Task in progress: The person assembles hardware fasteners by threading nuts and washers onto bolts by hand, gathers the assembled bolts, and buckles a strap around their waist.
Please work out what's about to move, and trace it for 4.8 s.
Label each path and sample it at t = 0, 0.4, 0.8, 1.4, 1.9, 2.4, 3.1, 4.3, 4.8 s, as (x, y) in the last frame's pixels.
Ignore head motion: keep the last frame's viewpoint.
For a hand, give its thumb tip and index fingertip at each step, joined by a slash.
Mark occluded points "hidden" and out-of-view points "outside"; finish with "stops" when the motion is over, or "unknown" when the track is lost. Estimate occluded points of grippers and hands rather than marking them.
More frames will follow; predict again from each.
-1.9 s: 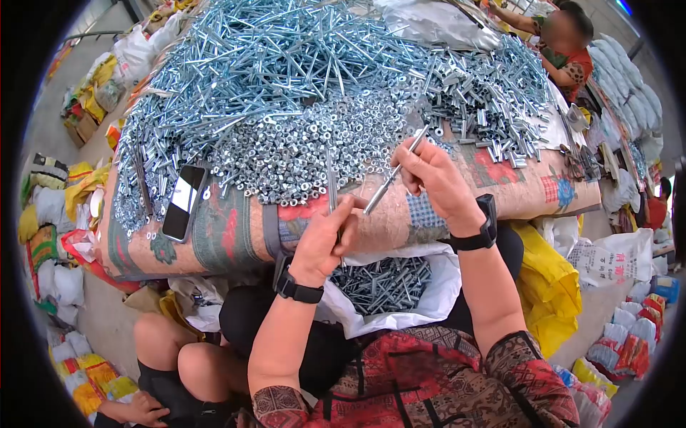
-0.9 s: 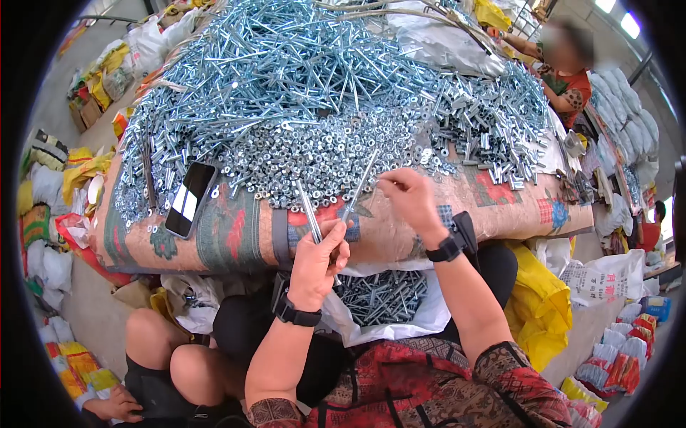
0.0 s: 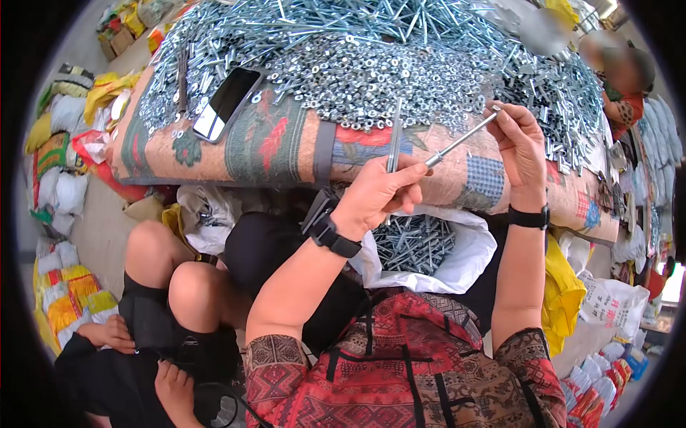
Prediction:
long silver bolt with sleeve: (461, 139) (465, 151) (463, 155) (456, 156) (461, 156) (467, 159) hidden hidden hidden
long silver bolt: (394, 141) (399, 150) (403, 150) (422, 154) (424, 156) (428, 158) (403, 144) (410, 142) (404, 144)
left hand: (421, 162)/(428, 170) (426, 167)/(429, 175) (431, 170)/(433, 164) (433, 173)/(435, 165) (436, 175)/(437, 168) (438, 177)/(435, 175) (416, 156)/(426, 164) (419, 159)/(426, 167) (415, 162)/(420, 164)
right hand: (504, 112)/(502, 103) (504, 131)/(508, 108) (504, 143)/(502, 131) (464, 152)/(461, 155) (469, 143)/(461, 152) (453, 164)/(450, 160) (531, 125)/(532, 124) (487, 124)/(489, 119) (473, 126)/(477, 121)

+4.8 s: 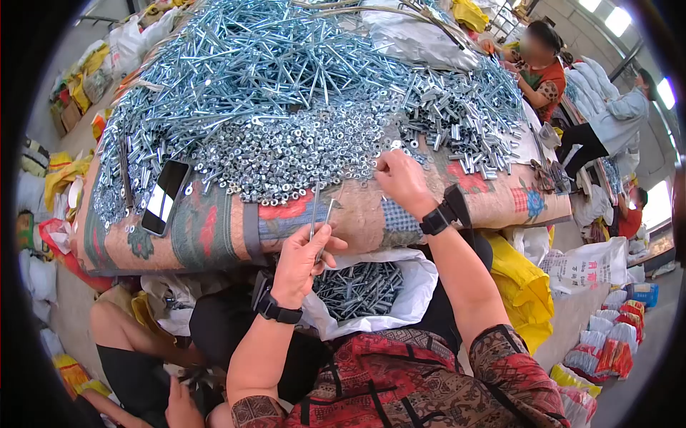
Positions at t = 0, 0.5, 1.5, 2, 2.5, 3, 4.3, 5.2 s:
long silver bolt with sleeve: (327, 217) (342, 223) (339, 222) (354, 217) (366, 206) (373, 207) (367, 202) hidden
long silver bolt: (314, 211) (323, 214) (320, 212) (330, 209) (332, 215) (334, 217) (339, 210) (347, 205)
left hand: (326, 225)/(333, 224) (338, 231)/(341, 235) (335, 230)/(335, 235) (336, 229)/(344, 238) (340, 230)/(346, 239) (342, 233)/(346, 234) (342, 230)/(341, 240) (338, 226)/(348, 222)
right hand: (381, 171)/(384, 165) (355, 205)/(351, 197) (348, 201)/(346, 195) (361, 198)/(361, 195) (379, 181)/(380, 181) (361, 207)/(367, 205) (366, 200)/(365, 191) (426, 141)/(432, 129)

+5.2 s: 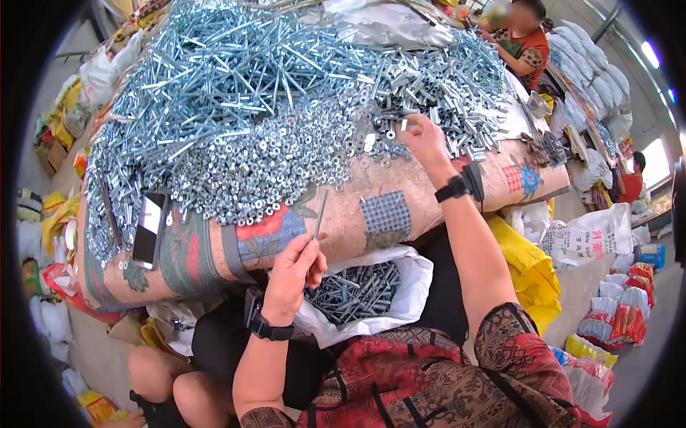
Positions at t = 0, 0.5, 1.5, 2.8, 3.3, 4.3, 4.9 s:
long silver bolt: (319, 216) (341, 221) (317, 219) (300, 218) (310, 220) (318, 222) (300, 214)
left hand: (313, 240)/(324, 233) (329, 254)/(339, 247) (304, 241)/(311, 244) (291, 242)/(298, 240) (298, 243)/(305, 243) (303, 245)/(309, 245) (288, 243)/(292, 240)
right hand: (402, 131)/(407, 116) (359, 193)/(351, 183) (368, 165)/(369, 160) (357, 157)/(362, 153) (362, 165)/(366, 162) (336, 190)/(328, 183) (317, 179)/(318, 177)

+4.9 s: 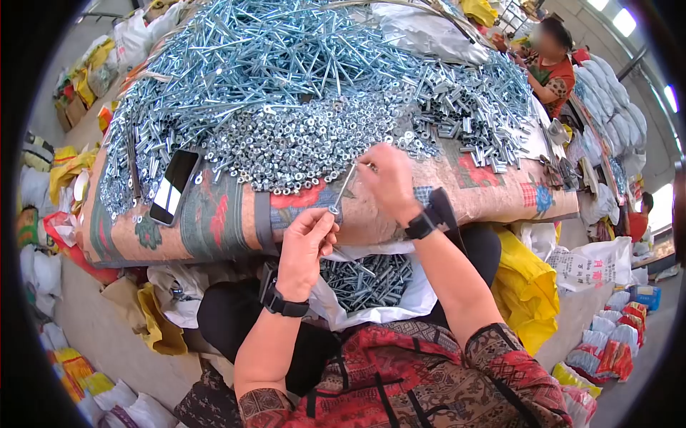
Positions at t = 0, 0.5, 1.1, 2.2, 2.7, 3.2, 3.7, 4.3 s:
long silver bolt: (344, 188) (357, 203) (403, 187) (416, 129) (424, 171) (421, 197) hidden hidden
left hand: (328, 214)/(331, 213) (337, 216)/(345, 218) (371, 211)/(375, 223) (384, 147)/(371, 147) (390, 201)/(387, 192) (392, 229)/(386, 226) (327, 229)/(322, 237) (295, 250)/(290, 243)
right hand: (361, 161)/(362, 159) (371, 181)/(374, 175) (403, 175)/(390, 176) (439, 110)/(417, 109) (418, 173)/(405, 169) (405, 202)/(403, 205) (409, 267)/(413, 257) (370, 284)/(370, 282)

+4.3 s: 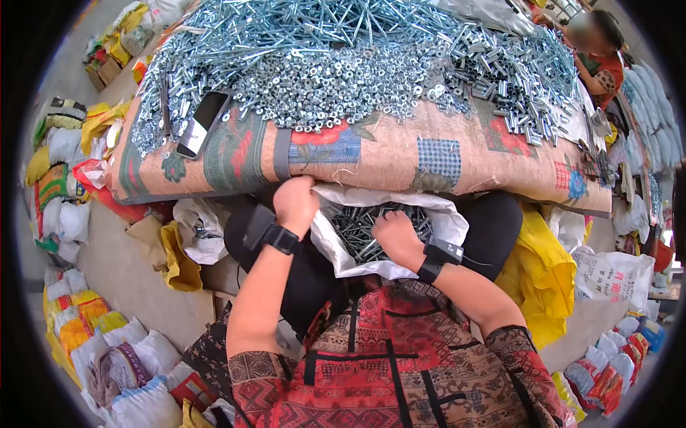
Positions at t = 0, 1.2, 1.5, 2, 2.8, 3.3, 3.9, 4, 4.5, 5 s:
left hand: (312, 189)/(308, 181) (317, 189)/(314, 189) (315, 187)/(312, 187) (317, 182)/(310, 183) (325, 19)/(316, 22) (319, 237)/(327, 236) (203, 306)/(212, 298) (229, 302)/(240, 301) (284, 238)/(292, 243) (135, 50)/(132, 49)
right hand: (383, 234)/(384, 233) (383, 219)/(373, 204) (373, 199)/(371, 189) (357, 220)/(360, 205) (407, 42)/(418, 54) (412, 230)/(400, 220) (430, 207)/(412, 205) (435, 197)/(415, 200) (461, 185)/(441, 192) (503, 60)/(499, 62)

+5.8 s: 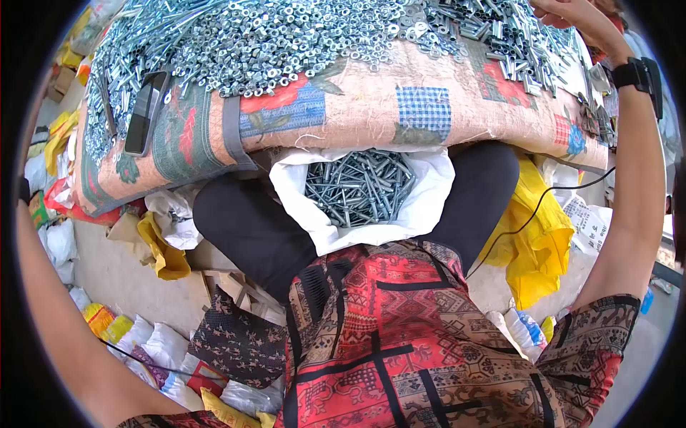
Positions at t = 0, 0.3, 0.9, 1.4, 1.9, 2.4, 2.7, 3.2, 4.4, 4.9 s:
bunch of long silver bolts: hidden hidden hidden hidden hidden hidden (189, 8) (214, 3) (355, 104) (358, 110)
long silver bolt: hidden hidden hidden hidden hidden hidden hidden outside (416, 68) (437, 105)
right hand: (543, 1)/(540, 7) (546, 5)/(544, 11) (469, 37)/(467, 38) (448, 32)/(446, 33) (383, 24)/(383, 24) outside outside outside (422, 121)/(412, 102) (461, 66)/(455, 48)

